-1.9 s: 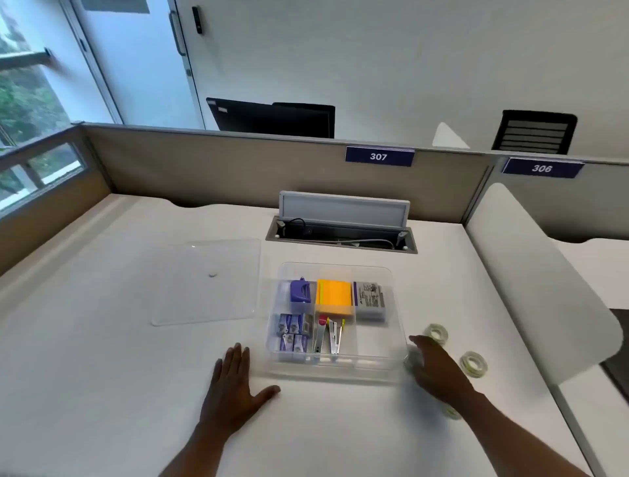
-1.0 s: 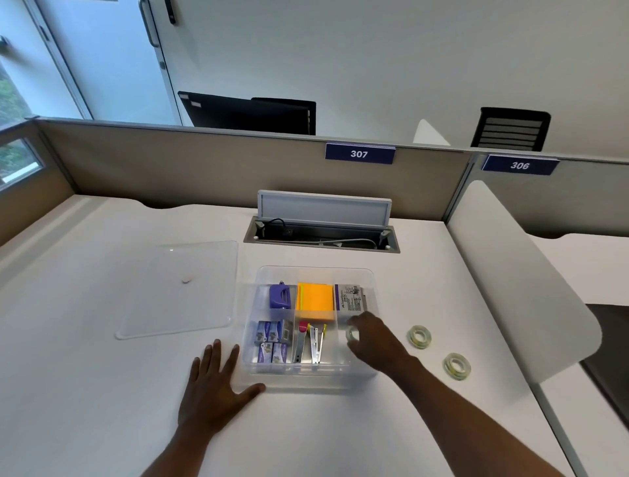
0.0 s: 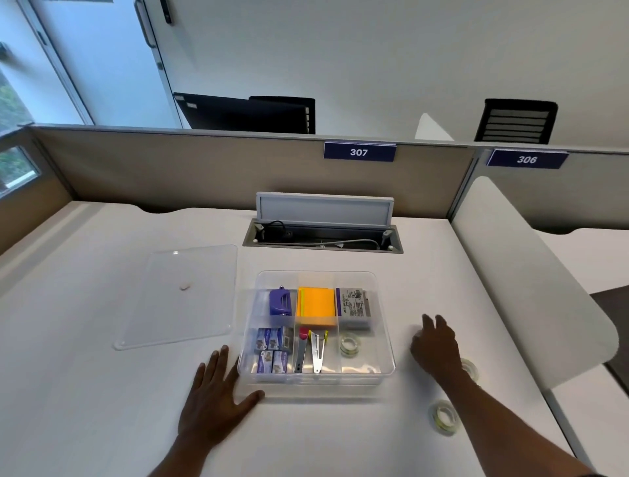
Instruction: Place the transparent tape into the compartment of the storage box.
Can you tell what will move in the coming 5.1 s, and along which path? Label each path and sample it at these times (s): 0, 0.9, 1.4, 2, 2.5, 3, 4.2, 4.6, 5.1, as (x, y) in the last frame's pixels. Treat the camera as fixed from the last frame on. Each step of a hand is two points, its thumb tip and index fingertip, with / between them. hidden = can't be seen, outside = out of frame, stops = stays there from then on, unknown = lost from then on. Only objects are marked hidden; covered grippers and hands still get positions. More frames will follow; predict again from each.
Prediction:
transparent tape roll: (397, 343) (347, 345) (362, 355) (362, 355) (362, 355) (362, 355) (362, 355) hidden hidden
transparent tape roll: (469, 370) (469, 370) (436, 341) (396, 305) (349, 352) (353, 363) stops
transparent tape roll: (445, 417) (445, 417) (445, 417) (445, 417) (445, 417) (445, 417) (365, 328) (357, 336) (347, 346)
right hand: (424, 335)/(430, 318) (353, 353)/(348, 341) (442, 343)/(448, 342) (391, 309)/(391, 298) (344, 360)/(344, 345) (415, 326)/(408, 324) (368, 338)/(359, 316) (370, 327)/(364, 315) (354, 346)/(346, 339)

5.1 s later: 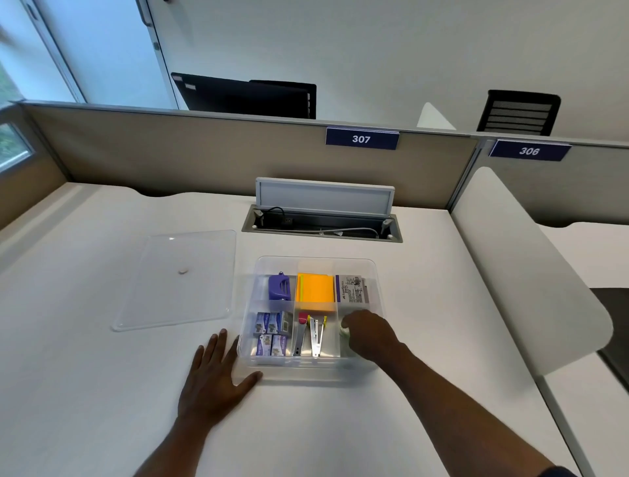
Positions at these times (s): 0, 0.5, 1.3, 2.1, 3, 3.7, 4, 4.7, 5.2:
transparent tape roll: (345, 331) (345, 326) (345, 325) (346, 322) (347, 321) (348, 319) (347, 319) hidden hidden
right hand: (353, 331)/(345, 324) (353, 331)/(343, 319) (357, 338)/(347, 328) (355, 337)/(349, 329) (362, 325)/(354, 317) (355, 324)/(353, 317) (356, 321)/(355, 314) (351, 326)/(360, 318) (355, 307)/(362, 305)

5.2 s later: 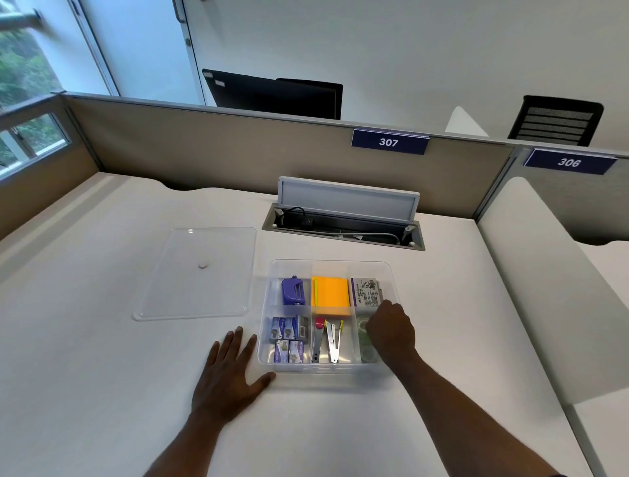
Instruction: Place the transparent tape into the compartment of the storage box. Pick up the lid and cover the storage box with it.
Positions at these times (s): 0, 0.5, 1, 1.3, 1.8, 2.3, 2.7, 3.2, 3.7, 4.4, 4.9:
left hand: (270, 371)/(251, 333) (269, 371)/(250, 332) (270, 371)/(250, 332) (270, 372)/(250, 334) (269, 371)/(251, 332) (269, 372)/(250, 333) (269, 371)/(250, 333) (270, 371)/(251, 333) (270, 371)/(251, 333) (265, 367)/(250, 332) (203, 329)/(196, 314)
right hand: (374, 316)/(381, 314) (381, 324)/(384, 318) (372, 344)/(370, 339) (369, 343)/(364, 345) (373, 345)/(378, 338) (372, 345)/(376, 343) (375, 346)/(381, 343) (378, 335)/(369, 324) (375, 335)/(368, 331) (373, 306)/(376, 304) (265, 267)/(267, 271)

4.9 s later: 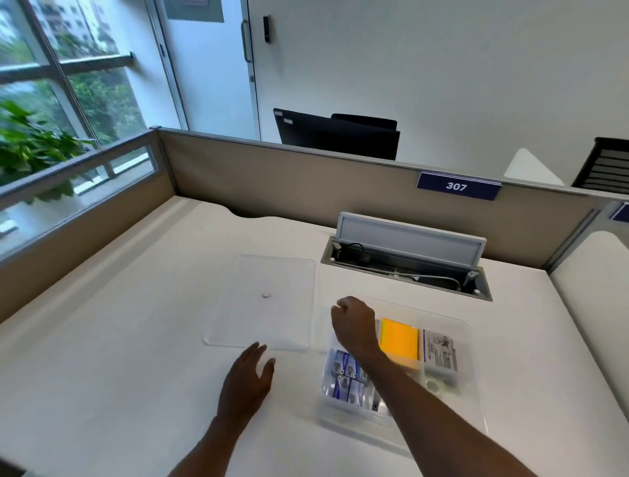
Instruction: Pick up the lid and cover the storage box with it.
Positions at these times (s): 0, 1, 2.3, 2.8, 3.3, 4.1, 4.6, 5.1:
clear plastic lid: (264, 301) (267, 297) (382, 265) (398, 335) (398, 347) (397, 361) stops
left hand: (271, 362)/(264, 346) (228, 321)/(232, 324) (320, 259)/(331, 254) (339, 318)/(343, 324) (338, 327)/(334, 345) (331, 355)/(336, 362) (329, 347)/(334, 360) (343, 316)/(329, 308)
right hand: (337, 308)/(337, 311) (305, 300)/(300, 297) (467, 262)/(459, 278) (479, 332)/(480, 352) (477, 365)/(478, 353) (476, 384)/(483, 361) (479, 386)/(486, 364) (471, 347)/(474, 344)

